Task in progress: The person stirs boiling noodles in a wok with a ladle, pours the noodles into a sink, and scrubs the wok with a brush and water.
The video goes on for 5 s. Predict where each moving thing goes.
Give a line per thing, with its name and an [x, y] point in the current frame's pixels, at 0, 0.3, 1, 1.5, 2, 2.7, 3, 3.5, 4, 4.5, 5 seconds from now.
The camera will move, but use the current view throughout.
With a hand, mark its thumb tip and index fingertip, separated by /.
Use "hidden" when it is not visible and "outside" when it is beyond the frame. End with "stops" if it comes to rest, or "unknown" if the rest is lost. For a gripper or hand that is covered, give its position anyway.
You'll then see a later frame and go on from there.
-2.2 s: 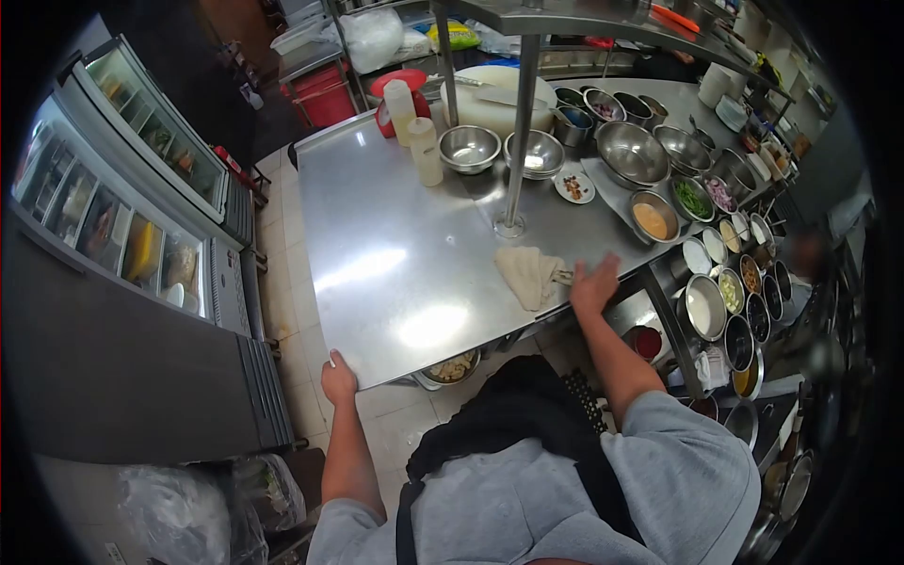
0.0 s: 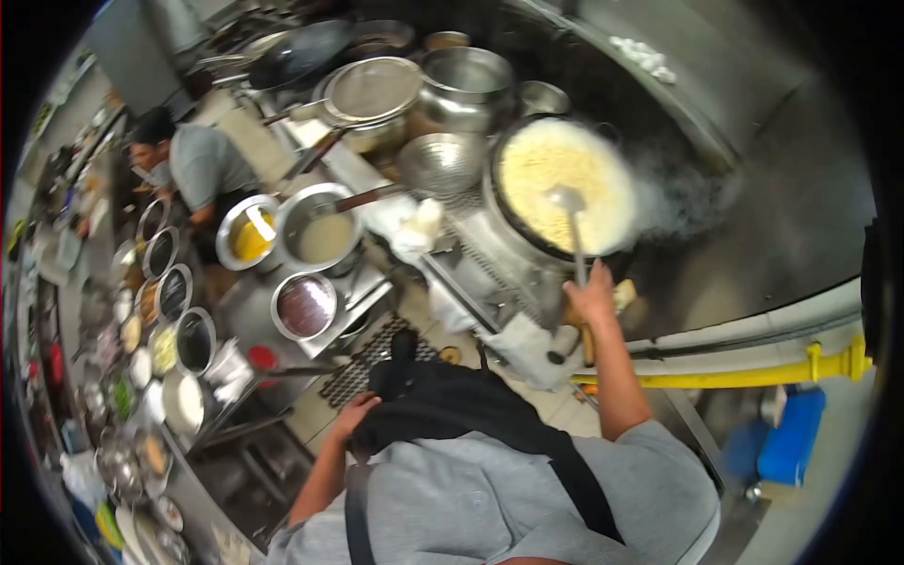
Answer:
long metal ladle with wooden handle: [576, 243] [581, 239] [594, 215] [588, 249] [605, 203] [606, 250] [593, 268] [580, 241] [613, 215] [606, 227] [613, 215]
left hand: [378, 401]/[377, 394] [339, 347]/[374, 317] [458, 284]/[461, 243] [479, 281]/[487, 243] [456, 275]/[460, 239] [478, 288]/[489, 252] [483, 289]/[491, 257] [472, 283]/[477, 249] [459, 286]/[460, 250] stops
right hand: [564, 284]/[594, 261] [578, 290]/[591, 284] [604, 261]/[613, 255] [597, 306]/[606, 295] [612, 250]/[618, 241] [628, 298]/[636, 279] [606, 320]/[618, 303] [594, 285]/[603, 271] [612, 249]/[621, 242] [604, 261]/[604, 256] [603, 239]/[604, 242]

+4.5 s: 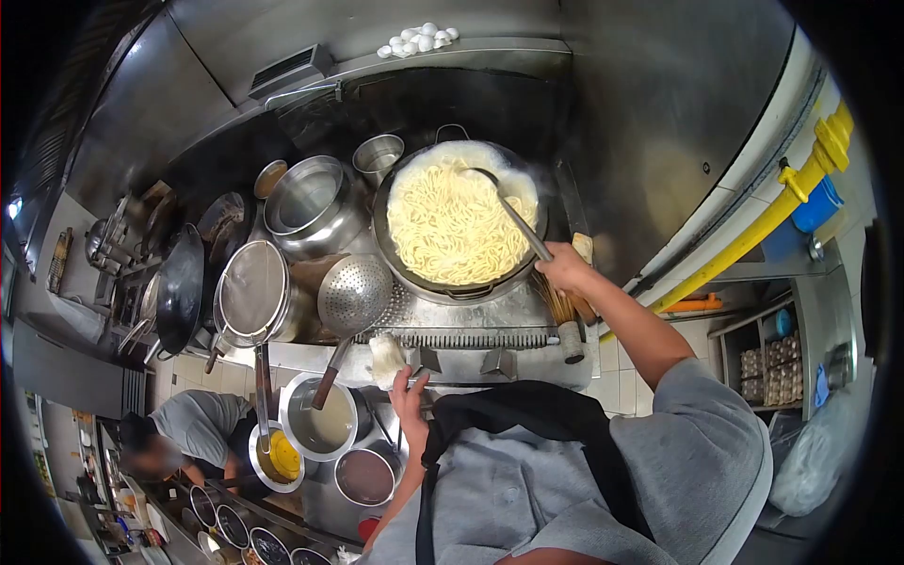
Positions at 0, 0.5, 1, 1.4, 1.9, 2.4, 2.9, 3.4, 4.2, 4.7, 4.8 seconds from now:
long metal ladle with wooden handle: [518, 222] [515, 204] [522, 251] [529, 256] [526, 241] [522, 252] [522, 252] [522, 252] [522, 252] [511, 257] [499, 276]
left hand: [450, 399]/[427, 374] [451, 397]/[428, 371] [451, 395]/[429, 370] [458, 389]/[437, 364] [446, 392]/[424, 369] [417, 410]/[394, 392] [412, 408]/[389, 391] [412, 408]/[386, 389] [451, 389]/[428, 360] stops
right hand: [542, 259]/[538, 253] [525, 238]/[528, 238] [542, 272]/[537, 272] [556, 295]/[553, 291] [552, 286]/[558, 270] [453, 207]/[458, 205] [440, 197]/[447, 204] [438, 190]/[446, 199] [526, 234]/[535, 223] [546, 303]/[545, 295] [541, 318]/[538, 309]

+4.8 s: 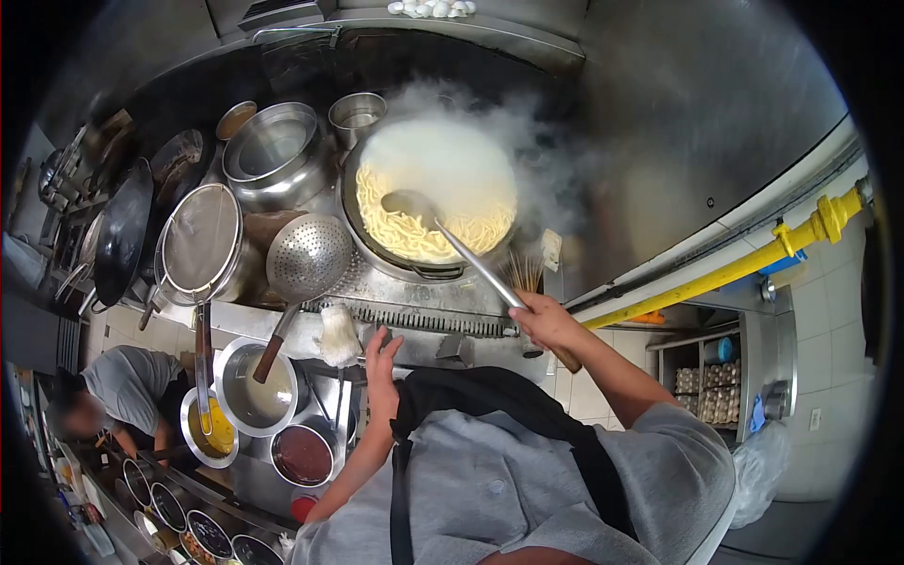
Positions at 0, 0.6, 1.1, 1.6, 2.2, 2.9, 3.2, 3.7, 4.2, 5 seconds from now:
long metal ladle with wooden handle: [473, 260] [480, 233] [463, 168] [478, 238] [475, 220] [484, 223] [452, 192] [493, 246] [501, 250] [506, 192]
left hand: [419, 369]/[399, 338] [412, 373]/[392, 344] [402, 398]/[364, 371] [414, 402]/[376, 371] [406, 402]/[368, 374] [413, 391]/[384, 362] [421, 386]/[396, 355] [433, 376]/[412, 342] [430, 373]/[411, 339] [421, 382]/[399, 350]
right hand: [516, 310]/[511, 301] [511, 282]/[513, 260] [501, 216]/[495, 193] [529, 288]/[522, 260] [520, 271]/[516, 243] [522, 269]/[519, 245] [493, 232]/[486, 202] [543, 294]/[537, 260] [549, 310]/[543, 277] [519, 236]/[525, 217]

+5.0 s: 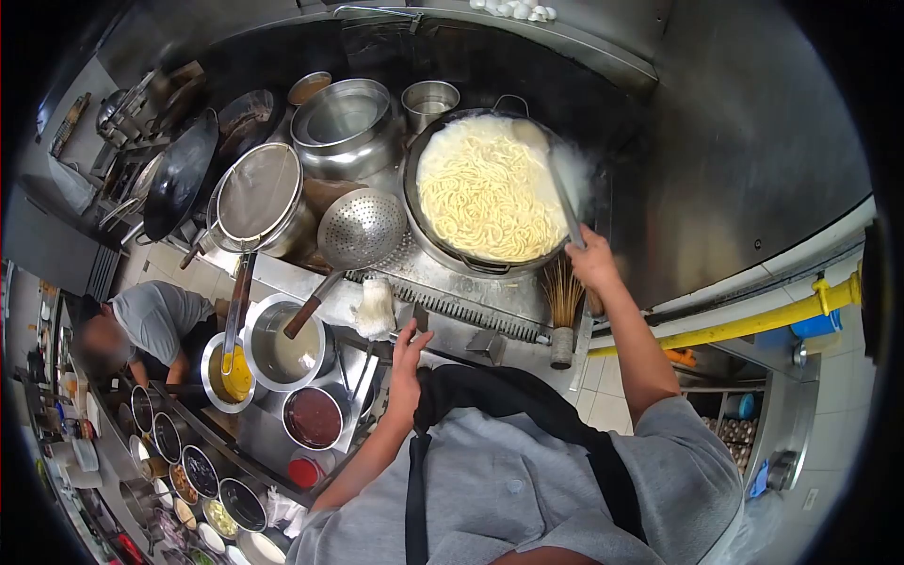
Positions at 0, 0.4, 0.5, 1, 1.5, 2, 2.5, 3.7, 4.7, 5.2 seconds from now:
long metal ladle with wooden handle: [564, 201] [559, 224] [539, 233] [548, 267] [569, 281] [540, 275] [538, 262] [528, 251] [506, 225] [522, 285]
right hand: [569, 245]/[579, 228] [573, 275]/[580, 251] [564, 289]/[570, 263] [574, 329]/[578, 298] [579, 330]/[580, 305] [569, 359]/[570, 319] [563, 317]/[569, 285] [574, 298]/[578, 262] [584, 273]/[573, 235] [590, 310]/[582, 269]

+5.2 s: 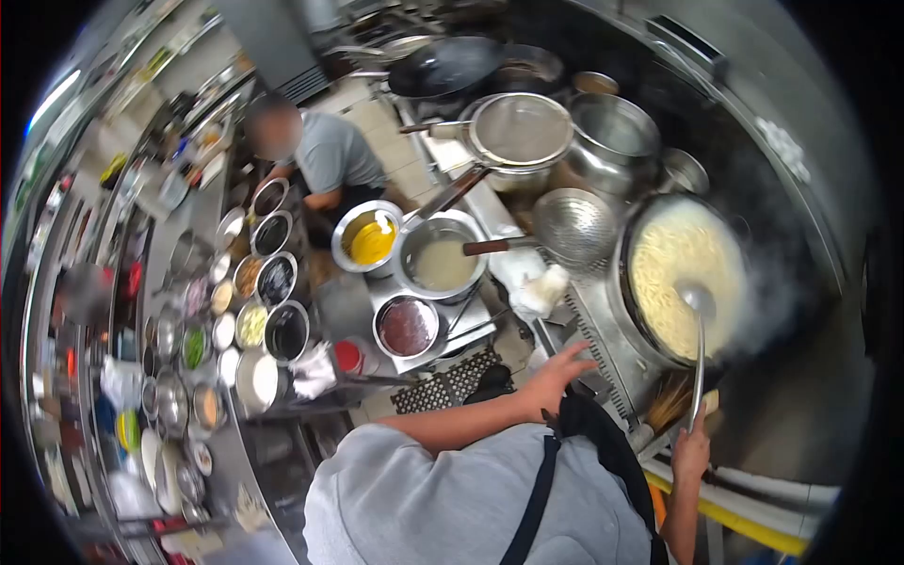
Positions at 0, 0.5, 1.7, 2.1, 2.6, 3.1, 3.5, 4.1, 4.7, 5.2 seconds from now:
long metal ladle with wooden handle: [701, 360] [696, 357] [680, 335] stops
left hand: [581, 398]/[595, 359] [540, 445]/[535, 404] [210, 503]/[184, 476] [138, 425]/[107, 429] [147, 394]/[108, 397] [139, 408]/[110, 413] [140, 419]/[112, 421] [145, 429]/[117, 433] [266, 480]/[245, 484] [242, 473]/[225, 475]
right hand: [685, 430]/[706, 395] [681, 410]/[711, 371] [415, 429]/[415, 404] [464, 376]/[465, 371] [439, 367]/[446, 366] [431, 373]/[439, 372] [435, 374]/[440, 368] [447, 366]/[444, 363] [435, 379]/[438, 377] [421, 364]/[420, 360]

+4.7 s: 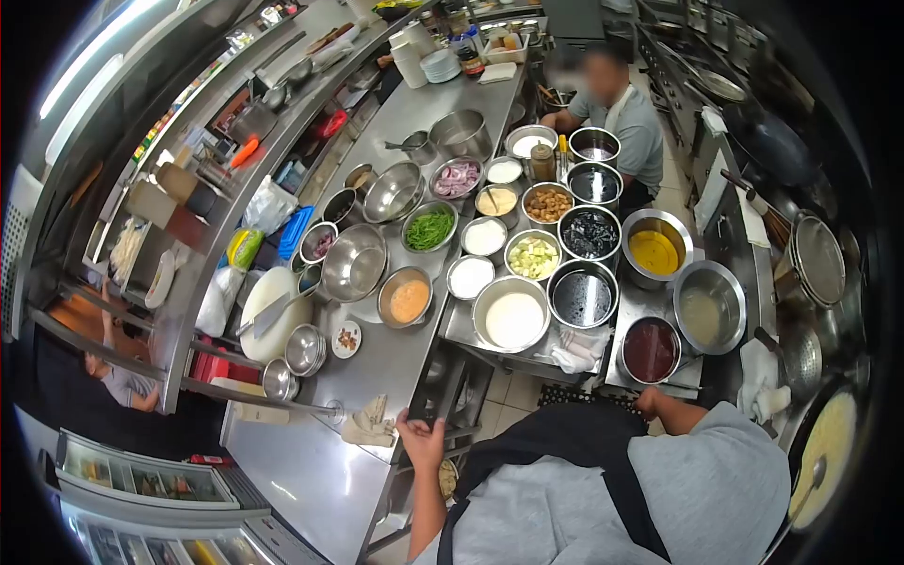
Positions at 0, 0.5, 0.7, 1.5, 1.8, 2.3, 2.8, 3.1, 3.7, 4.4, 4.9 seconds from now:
left hand: [439, 420]/[406, 408] [429, 404]/[399, 391] [419, 389]/[386, 373] [367, 299]/[309, 283] [422, 384]/[384, 375] [496, 492]/[485, 488] [482, 466]/[476, 472] [478, 468]/[466, 471] [480, 463]/[475, 460] [587, 482]/[585, 472] [688, 511]/[693, 490]
right hand: [639, 412]/[640, 410] [638, 391]/[636, 386] [645, 399]/[642, 389] [649, 403]/[648, 399] [647, 399]/[648, 397] [633, 384]/[634, 383] [644, 386]/[649, 387] [640, 403]/[639, 400] [639, 500]/[639, 513] outside outside

